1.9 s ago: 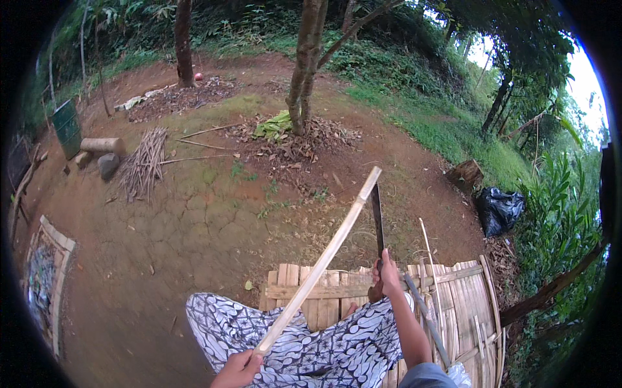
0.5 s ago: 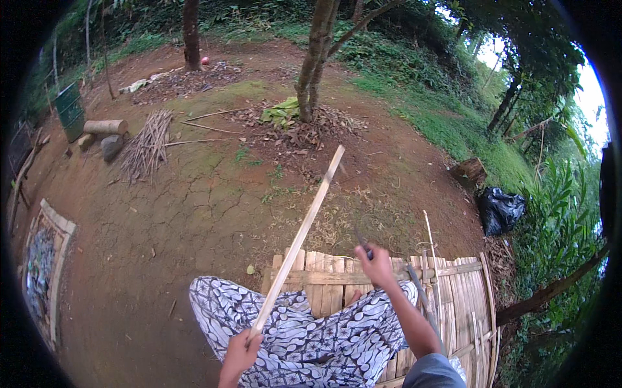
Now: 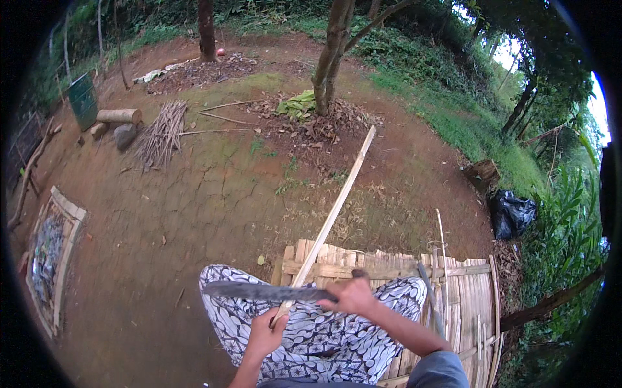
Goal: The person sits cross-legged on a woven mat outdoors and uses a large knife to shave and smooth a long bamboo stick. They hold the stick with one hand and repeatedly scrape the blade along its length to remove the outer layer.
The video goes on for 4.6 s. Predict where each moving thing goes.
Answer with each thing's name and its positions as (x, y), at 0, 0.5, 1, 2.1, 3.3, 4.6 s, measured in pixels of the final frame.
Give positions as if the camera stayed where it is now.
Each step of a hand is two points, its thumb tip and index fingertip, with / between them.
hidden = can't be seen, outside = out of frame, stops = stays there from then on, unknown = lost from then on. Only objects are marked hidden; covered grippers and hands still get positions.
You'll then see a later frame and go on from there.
long bamboo strip: (327, 228) (326, 224) (325, 225) (338, 241) (327, 230) (293, 202)
large dark machete: (282, 293) (284, 285) (304, 251) (377, 179) (318, 262) (377, 212)
left hand: (287, 318)/(286, 316) (284, 318)/(283, 316) (285, 317)/(286, 318) (288, 331)/(287, 326) (281, 324)/(279, 320) (269, 300)/(272, 309)
right hand: (319, 304)/(334, 292) (325, 293)/(341, 285) (339, 266)/(355, 258) (392, 206)/(399, 215) (344, 266)/(357, 262) (391, 236)/(395, 245)

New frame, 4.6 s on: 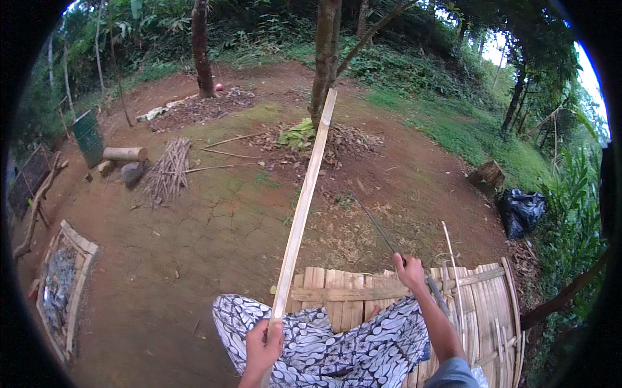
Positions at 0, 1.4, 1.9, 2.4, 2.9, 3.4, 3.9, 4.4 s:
long bamboo strip: (296, 233) (333, 262) (351, 274) (342, 269) (316, 283) (331, 289) (315, 256) (328, 263)
large dark machete: (382, 234) (362, 239) (387, 218) (301, 281) (337, 257) (377, 238) (356, 271) (311, 293)
left hand: (279, 324)/(283, 333) (294, 356)/(290, 365) (286, 378)/(288, 381) (312, 320)/(322, 332) (304, 333)/(308, 343) (299, 352)/(300, 364) (293, 335)/(290, 352) (297, 323)/(306, 337)
right hand: (398, 255)/(403, 264) (381, 272)/(385, 281) (352, 270)/(363, 276) (339, 318)/(352, 308) (367, 283)/(376, 283) (386, 258)/(391, 266) (370, 288)/(373, 293) (354, 315)/(364, 310)

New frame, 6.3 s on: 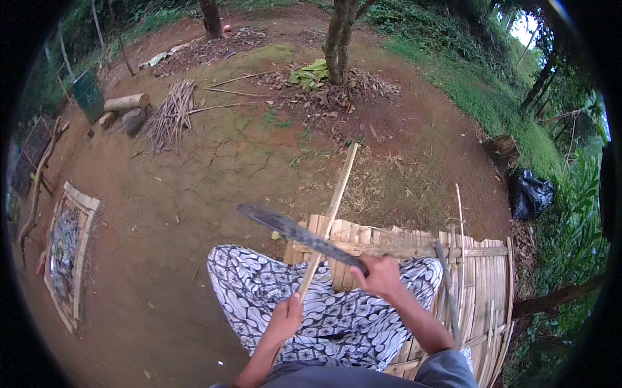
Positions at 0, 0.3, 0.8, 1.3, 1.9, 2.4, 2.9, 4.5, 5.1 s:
long bamboo strip: (322, 238) (328, 244) (325, 251) (316, 249) (317, 239) (321, 226) (328, 218) (307, 251) (305, 248)
large dark machete: (311, 240) (312, 254) (297, 292) (297, 274) (397, 174) (371, 167) (310, 225) (290, 252) (329, 193)
left hand: (301, 296)/(305, 312) (301, 301)/(303, 319) (296, 308)/(298, 324) (291, 310)/(295, 326) (288, 295)/(289, 307) (301, 280)/(310, 290) (313, 260)/(315, 279) (297, 275)/(305, 297) (295, 275)/(304, 295)
right hand: (345, 275)/(362, 271) (352, 269)/(367, 266) (342, 287)/(356, 277) (342, 274)/(354, 263) (397, 198)/(387, 215) (378, 207)/(367, 226) (355, 246)/(363, 242) (330, 265)/(339, 254) (343, 234)/(349, 233)

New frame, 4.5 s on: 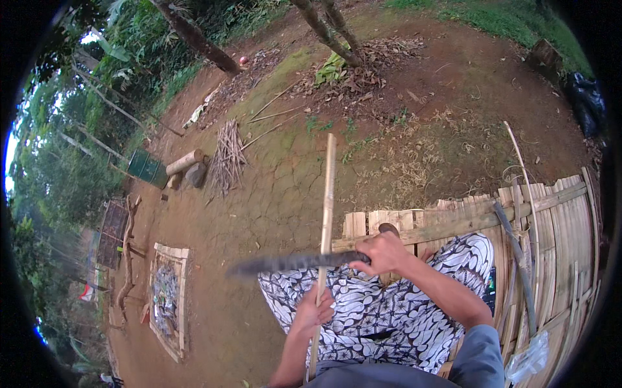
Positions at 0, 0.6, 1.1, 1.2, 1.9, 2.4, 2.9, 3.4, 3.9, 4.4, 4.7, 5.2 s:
large dark machete: (311, 260) (346, 191) (351, 168) (330, 211) (328, 260) (326, 257) (313, 288) (315, 261) (323, 231) (315, 241) (337, 196) (337, 190)
left hand: (317, 281)/(325, 301) (314, 281)/(326, 299) (315, 287)/(325, 305) (315, 286)/(325, 304) (321, 294)/(328, 312) (316, 296)/(325, 311) (323, 291)/(326, 298) (326, 290)/(332, 304) (329, 296)/(333, 311) (325, 299)/(333, 311) stops
right hand: (353, 266)/(367, 252) (369, 230)/(381, 226) (380, 202)/(391, 204) (370, 230)/(379, 225) (369, 246)/(378, 233) (360, 249)/(372, 239) (355, 273)/(366, 257) (358, 262)/(370, 248) (364, 242)/(375, 234) (361, 249)/(373, 242) (374, 225)/(387, 221) (375, 219)/(386, 215)

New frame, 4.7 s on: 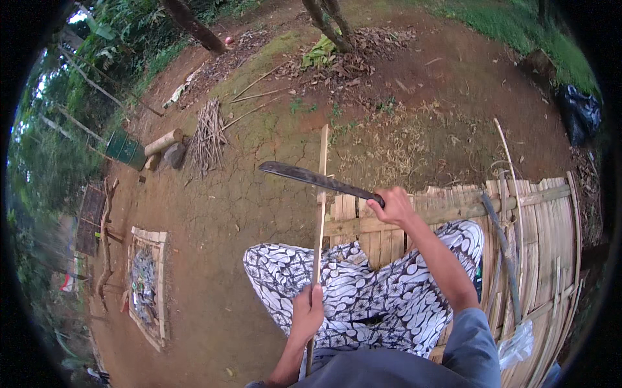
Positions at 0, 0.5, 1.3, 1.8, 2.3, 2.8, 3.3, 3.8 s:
long bamboo strip: (318, 247) (314, 248) (324, 254) (339, 259) (324, 252) (316, 244) (322, 244) (291, 246)
large dark machete: (326, 181) (325, 175) (326, 198) (355, 147) (312, 261) (367, 161) (303, 223) (304, 232)
left hand: (318, 289)/(322, 300) (315, 288)/(321, 300) (316, 288)/(324, 305) (325, 294)/(329, 311) (313, 290)/(320, 307) (313, 289)/(319, 305) (320, 278)/(326, 290) (296, 273)/(301, 287)
right hand: (363, 212)/(375, 208) (364, 205)/(374, 202) (357, 225)/(370, 218) (375, 179)/(382, 187) (357, 241)/(364, 226) (383, 182)/(389, 192) (353, 234)/(364, 227) (348, 243)/(360, 233)

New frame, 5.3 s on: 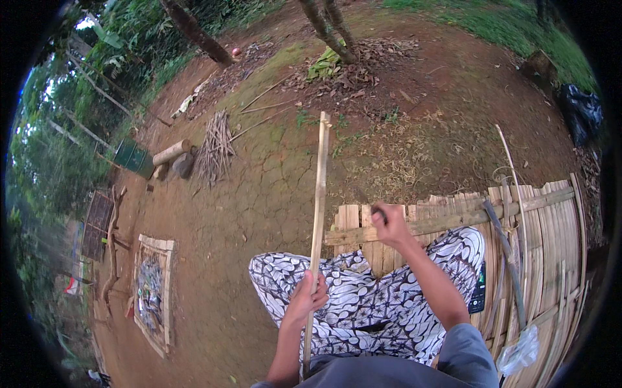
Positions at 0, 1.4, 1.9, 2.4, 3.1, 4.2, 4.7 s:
long bamboo strip: (316, 242) (336, 258) (346, 270) (350, 270) (299, 269) (302, 244) (304, 252)
large dark machete: (374, 208) (396, 149) (413, 136) (418, 130) (450, 138) (287, 251) (330, 192)
left hand: (306, 269)/(320, 286) (315, 294)/(324, 314) (322, 303)/(326, 322) (325, 301)/(328, 319) (285, 303)/(294, 320) (295, 271)/(308, 287) (294, 280)/(304, 299)
right hand: (368, 217)/(377, 219) (379, 192)/(386, 185) (392, 184)/(396, 187) (401, 178)/(409, 187) (420, 167)/(428, 180) (336, 264)/(345, 254) (354, 223)/(360, 227)

